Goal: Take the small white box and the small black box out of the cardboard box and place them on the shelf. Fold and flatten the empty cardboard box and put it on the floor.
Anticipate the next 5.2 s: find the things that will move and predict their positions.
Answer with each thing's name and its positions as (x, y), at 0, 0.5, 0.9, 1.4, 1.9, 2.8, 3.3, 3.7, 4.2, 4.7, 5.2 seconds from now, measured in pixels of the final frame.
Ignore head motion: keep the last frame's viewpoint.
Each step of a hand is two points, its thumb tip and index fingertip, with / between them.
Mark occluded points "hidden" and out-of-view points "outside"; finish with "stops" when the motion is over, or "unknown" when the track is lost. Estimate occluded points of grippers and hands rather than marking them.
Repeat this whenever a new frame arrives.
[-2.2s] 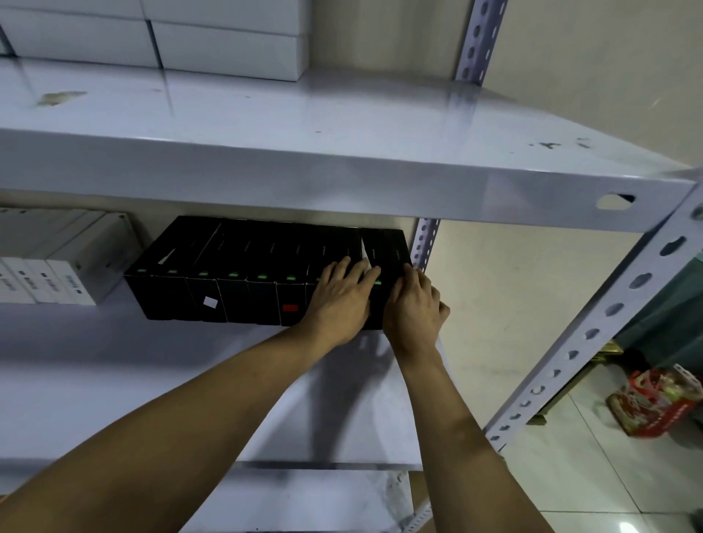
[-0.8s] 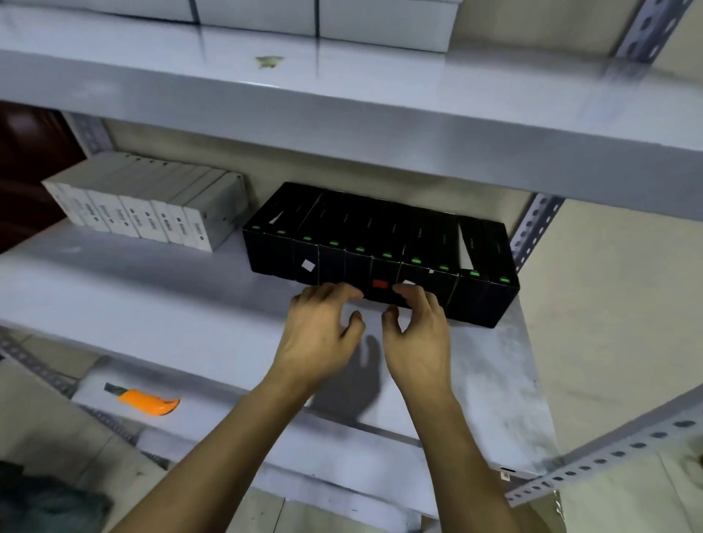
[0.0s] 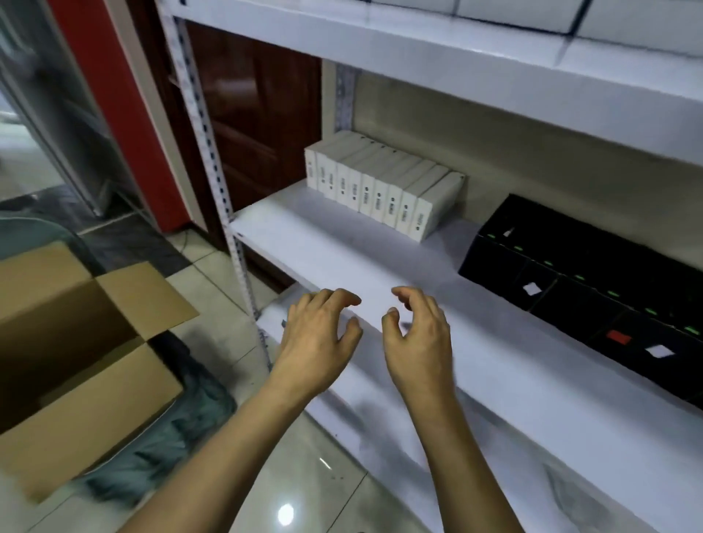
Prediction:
brown cardboard box: (71, 363) (71, 363) (71, 363) (71, 363) (71, 363) (74, 364) (75, 364) (83, 371) (88, 369) (92, 369) (91, 375)
left hand: (350, 317)/(353, 301) (158, 321)/(165, 302) (40, 351)/(44, 332) outside (2, 377)/outside (33, 434)/outside outside outside (26, 417)/outside (17, 404)/outside outside
right hand: (388, 312)/(387, 292) (197, 308)/(195, 287) (95, 327)/(88, 306) (59, 303)/(52, 290) (101, 315)/(97, 307) (122, 362)/(131, 329) (95, 322)/(109, 299) (83, 302)/(105, 272) (122, 346)/(132, 328) (118, 337)/(136, 326) (86, 297)/(106, 289)

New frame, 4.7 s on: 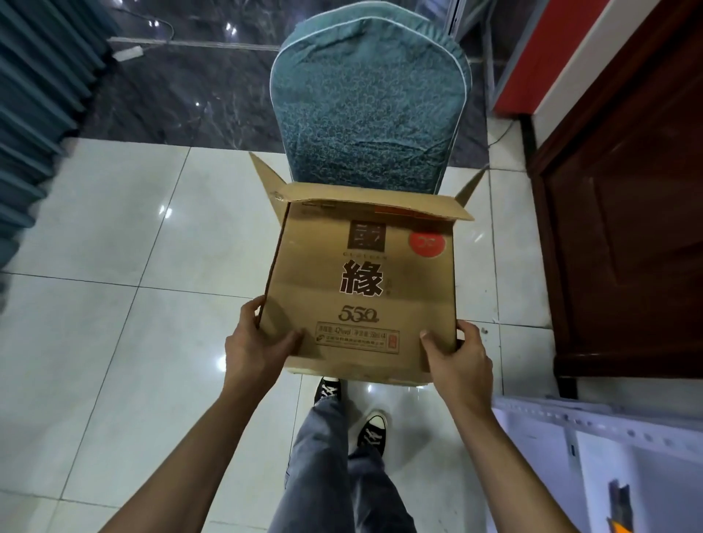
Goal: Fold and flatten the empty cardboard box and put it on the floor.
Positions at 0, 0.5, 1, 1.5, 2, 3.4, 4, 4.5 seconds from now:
brown cardboard box: (365, 286) (362, 305) (363, 302) (364, 246) (374, 248) stops
orange utility knife: (622, 513) (622, 513) (622, 513) (622, 513) (622, 513) (622, 513) (605, 532) (581, 519)
left hand: (303, 331)/(268, 297) (308, 307)/(266, 248) (306, 269)/(283, 238) (327, 307)/(315, 276) (381, 303)/(381, 283) (520, 487)/(534, 472) (522, 501)/(537, 489) (524, 487)/(533, 468)
right hand: (427, 329)/(451, 321) (451, 276)/(474, 268) (429, 300)/(457, 266) (412, 306)/(430, 279) (436, 303)/(452, 277) outside/(632, 532) outside outside

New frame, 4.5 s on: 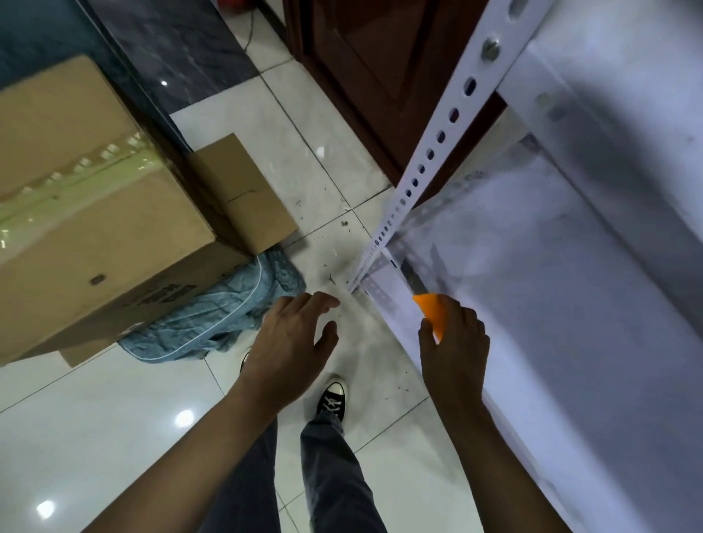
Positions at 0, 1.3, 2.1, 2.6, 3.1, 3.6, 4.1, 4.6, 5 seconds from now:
orange utility knife: (431, 310) (124, 237) outside outside outside (4, 166) (54, 147) (75, 145) (127, 113)
left hand: (333, 324)/(336, 303) (57, 306)/(55, 288) (66, 286)/(6, 256) (71, 282)/(9, 254) (71, 281)/(10, 253) (69, 280)/(9, 252) (97, 255)/(64, 217) (124, 243)/(97, 214) (124, 241)/(98, 215)
right hand: (427, 323)/(438, 303) (136, 253)/(131, 221) outside outside outside outside/(12, 177) (47, 148)/(55, 154) (71, 147)/(77, 148) (128, 117)/(128, 118)

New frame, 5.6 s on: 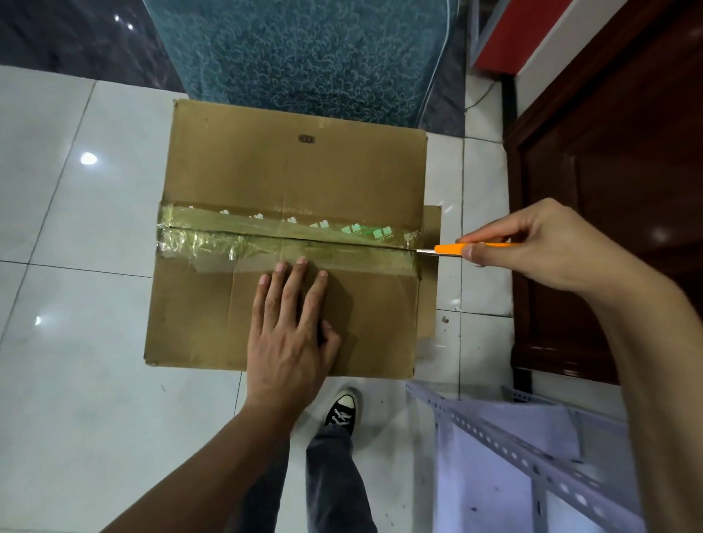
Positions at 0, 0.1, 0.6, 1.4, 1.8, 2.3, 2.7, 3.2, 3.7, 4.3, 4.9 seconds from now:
orange utility knife: (461, 249) (456, 247) (463, 255) (515, 262) (460, 278) (454, 276) (456, 296) (457, 317) (457, 329) (448, 343) (468, 430)
left hand: (318, 319)/(309, 274) (327, 317)/(320, 269) (390, 331)/(397, 274) (386, 324)/(391, 269) (386, 324)/(391, 271) (387, 325)/(390, 269) (386, 325)/(384, 269) (387, 326)/(385, 269) (384, 325)/(386, 269) (380, 351)/(380, 304) (413, 420)/(425, 380)
right hand: (459, 250)/(458, 247) (453, 246)/(454, 248) (467, 252)/(464, 250) (522, 256)/(512, 260) (470, 280)/(455, 275) (469, 276)/(447, 278) (471, 298)/(448, 300) (470, 322)/(451, 317) (472, 335)/(455, 322) (445, 357)/(460, 334) (465, 451)/(493, 434)

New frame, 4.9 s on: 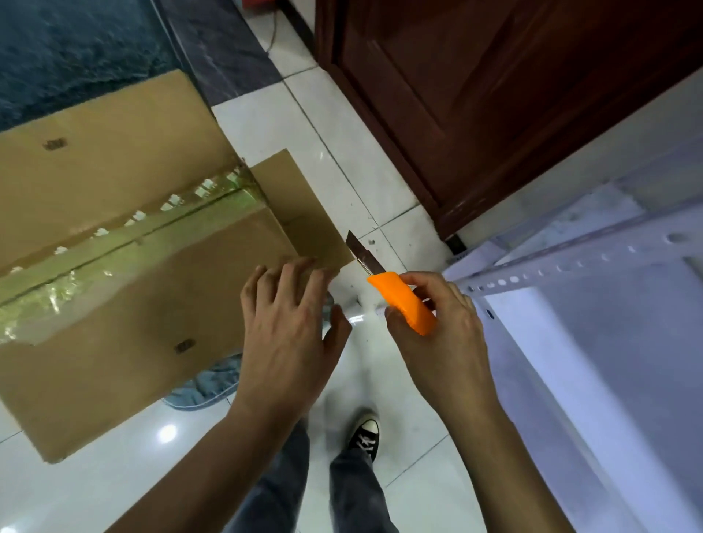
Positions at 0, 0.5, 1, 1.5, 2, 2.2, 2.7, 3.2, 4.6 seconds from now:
orange utility knife: (395, 295) (476, 348) (547, 381) (555, 367) (565, 373) (580, 384) (580, 384) (580, 384) hidden
left hand: (337, 316)/(326, 279) (429, 363)/(421, 333) (502, 405)/(497, 374) (515, 414)/(511, 385) (515, 411)/(509, 380) (495, 405)/(487, 375) (403, 398)/(383, 365) (248, 406)/(222, 370) (27, 296)/outside
right hand: (389, 308)/(400, 279) (484, 375)/(495, 345) (561, 410)/(570, 386) (565, 393)/(582, 373) (576, 392)/(585, 367) (550, 388)/(560, 357) (437, 352)/(446, 323) (292, 354)/(291, 320) (95, 340)/(101, 278)

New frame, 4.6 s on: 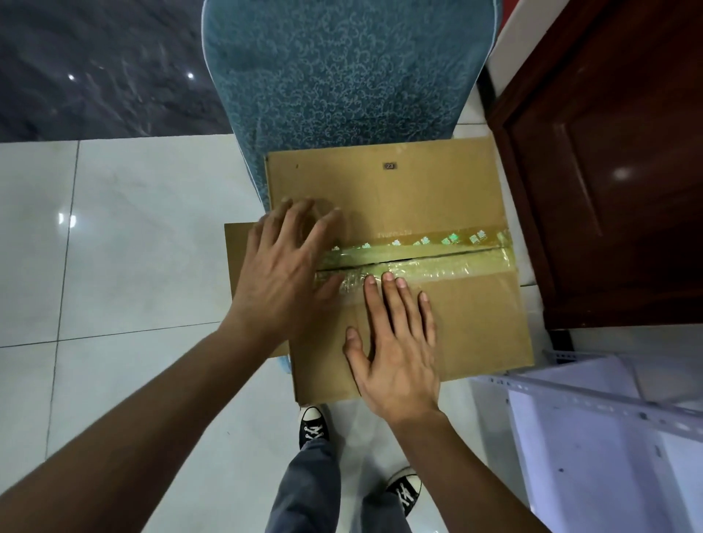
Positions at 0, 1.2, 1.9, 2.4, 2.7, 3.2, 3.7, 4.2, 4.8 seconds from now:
brown cardboard box: (395, 264) (401, 263) (398, 251) (395, 253) (393, 254) (401, 254) (398, 247) (413, 255) (420, 243)
left hand: (339, 276)/(332, 214) (307, 171)/(333, 129) (306, 176)/(311, 130) (311, 184)/(314, 136) (309, 182)/(312, 136) (322, 184)/(326, 143) (311, 185)/(311, 141) (365, 232)/(360, 198) (404, 284)/(396, 243)
right hand: (357, 326)/(378, 279) (358, 326)/(375, 279) (358, 326)/(376, 276) (335, 296)/(348, 260) (281, 269)/(307, 268) (298, 265)/(309, 280) (280, 313)/(301, 323) (411, 343)/(412, 359) (512, 296)/(506, 300)

